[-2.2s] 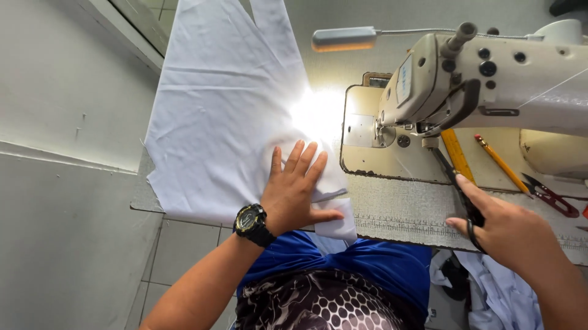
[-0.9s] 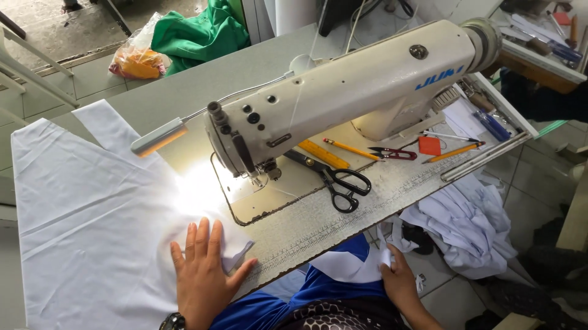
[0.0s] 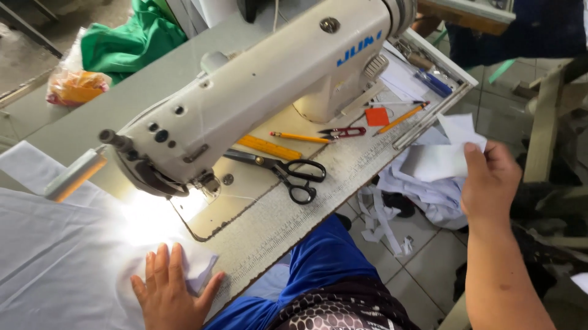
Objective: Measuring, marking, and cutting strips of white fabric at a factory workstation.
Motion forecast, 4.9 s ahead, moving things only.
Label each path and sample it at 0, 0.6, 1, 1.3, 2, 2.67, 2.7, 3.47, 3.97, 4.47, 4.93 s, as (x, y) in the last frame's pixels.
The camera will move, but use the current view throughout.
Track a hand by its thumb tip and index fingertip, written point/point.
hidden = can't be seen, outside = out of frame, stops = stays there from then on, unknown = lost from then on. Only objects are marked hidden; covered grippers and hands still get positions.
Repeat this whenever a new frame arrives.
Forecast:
large white fabric panel: (60, 270) (20, 281) (18, 304) outside (66, 319) (72, 309) (72, 311) (139, 328) outside stops
long white fabric strip: (106, 204) (106, 204) (106, 204) (106, 204) (106, 204) (129, 225) (131, 224) (137, 230) (137, 230) (145, 224) (146, 232)
small white fabric offcut: (443, 156) (455, 101) (409, 93) stops
yellow ruler: (269, 148) (269, 148) (269, 148) (269, 148) (269, 148) (269, 148) (269, 148) (269, 148) (269, 148) (269, 148) (258, 139)
yellow pencil with red eraser: (301, 138) (301, 138) (301, 138) (301, 138) (301, 138) (301, 138) (301, 138) (301, 138) (301, 138) (268, 134) (318, 165)
left hand: (222, 278)/(175, 246) (223, 277)/(177, 247) (240, 292)/(195, 260) (175, 291)/(177, 284) (59, 234)/(16, 233) (54, 256)/(6, 251) (50, 256)/(4, 249) unknown
right hand: (473, 145)/(471, 148) (498, 61)/(496, 49) (317, 204)/(311, 197) (198, 311)/(191, 297) (233, 267)/(232, 255) (222, 258)/(213, 243) (222, 257)/(213, 243) outside (284, 155)/(286, 156) (266, 149)/(273, 137) (266, 142)/(276, 144)

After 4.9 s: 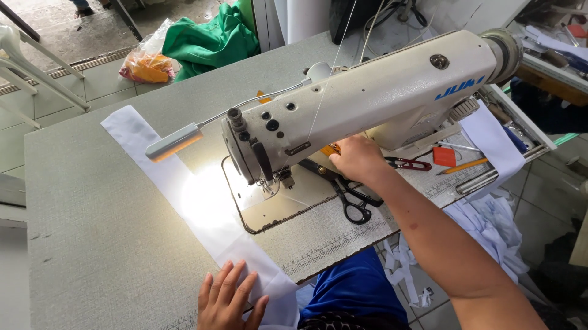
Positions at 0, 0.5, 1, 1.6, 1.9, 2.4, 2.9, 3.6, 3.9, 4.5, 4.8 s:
long white fabric strip: (207, 211) (206, 210) (206, 210) (208, 223) (206, 245) (214, 246) (226, 245) (245, 248) (247, 242) (181, 242) (185, 236)
yellow ruler: (329, 150) (384, 228) (262, 226) (126, 225) (138, 251) (97, 249) (77, 231) (95, 218) (86, 219) (46, 238) (66, 224)
yellow pencil with red eraser: (386, 187) (454, 245) (389, 280) (317, 318) (329, 316) (350, 313) (372, 310) (407, 316) (415, 300) (162, 229) (159, 181)
left hand: (267, 294)/(254, 275) (264, 308)/(267, 295) unknown
right hand: (337, 155)/(343, 159) (437, 248)/(438, 257) outside (300, 321)/(298, 321) (327, 324)/(338, 327) (346, 326)/(358, 326) (357, 318)/(369, 324) outside (395, 300)/(397, 305) (184, 234)/(160, 226) (165, 186)/(158, 172)

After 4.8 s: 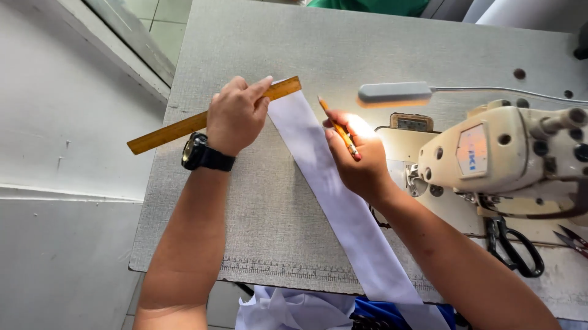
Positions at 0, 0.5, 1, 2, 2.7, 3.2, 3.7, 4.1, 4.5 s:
long white fabric strip: (342, 204) (340, 184) (339, 182) (330, 185) (330, 181) (334, 180) (346, 194) (339, 191) (343, 189)
yellow ruler: (214, 116) (218, 120) (218, 119) (217, 120) (219, 118) (223, 114) (226, 110) (241, 127) (267, 186)
yellow pencil with red eraser: (339, 128) (342, 127) (339, 130) (307, 120) (306, 118) (303, 117) (321, 141) (397, 260) (412, 260)
left hand: (266, 99)/(268, 80) (265, 104)/(269, 84) (262, 103)/(269, 80) (263, 102)/(268, 84) (263, 102)/(270, 82) (276, 89)/(248, 67) (284, 87)/(247, 62) (288, 99)/(273, 83) (311, 168)/(311, 151)
right hand: (331, 133)/(330, 113) (335, 132)/(337, 122) (334, 134)/(336, 125) (307, 127)/(306, 119) (308, 124)/(306, 118) (306, 126)/(303, 122) (323, 157)/(323, 143) (399, 273)/(389, 259) (409, 269)/(403, 255)

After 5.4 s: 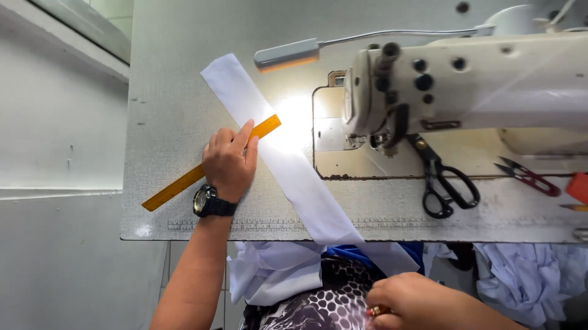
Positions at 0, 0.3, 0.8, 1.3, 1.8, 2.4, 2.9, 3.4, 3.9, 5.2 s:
long white fabric strip: (299, 179) (302, 180) (303, 178) (293, 166) (280, 153) (278, 150) (276, 151) (277, 152) (275, 139) (270, 133)
yellow ruler: (212, 163) (211, 168) (211, 166) (213, 163) (213, 159) (213, 157) (213, 156) (213, 158) (202, 113) (222, 170)
yellow pencil with red eraser: (377, 311) (388, 320) outside (398, 273) (317, 182) (291, 152) (288, 150) (295, 172) (326, 232) (318, 195)
left hand: (255, 138)/(251, 122) (256, 140)/(254, 123) (257, 138)/(254, 121) (255, 139)/(253, 122) (255, 136)/(250, 120) (255, 136)/(250, 119) (255, 135)/(250, 119) (255, 136)/(249, 119) (257, 95)/(240, 75) (270, 152)/(266, 136)
right hand: (369, 320)/(374, 318) outside/(407, 328) outside (396, 248)/(372, 267) (315, 190)/(302, 172) (287, 155)/(279, 143) (282, 154)/(274, 142) (290, 178)/(280, 162) (324, 244)/(314, 230) (314, 202)/(309, 182)

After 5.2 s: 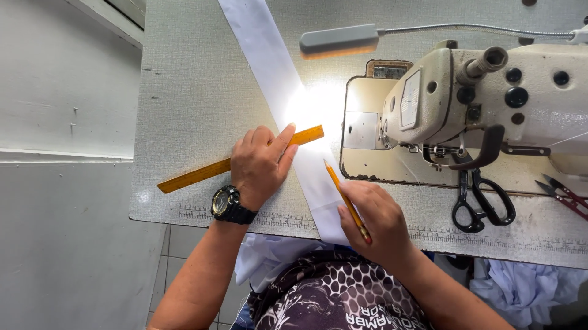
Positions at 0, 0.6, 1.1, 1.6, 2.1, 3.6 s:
yellow ruler: (241, 159) (240, 158) (240, 160) (227, 99) (238, 106) (243, 167)
yellow pencil with red eraser: (347, 201) (325, 179) (339, 197) (352, 232) (333, 243) (349, 234)
left hand: (294, 145)/(292, 127) (294, 145)/(291, 129) (294, 146)/(291, 130) (294, 84)/(275, 57) (312, 105)/(285, 59) (293, 153)/(297, 136)
right hand: (342, 208)/(339, 187) (318, 182)/(313, 167) (332, 195)/(325, 183) (345, 249)/(337, 231) (329, 258)/(320, 242) (341, 245)/(340, 221)

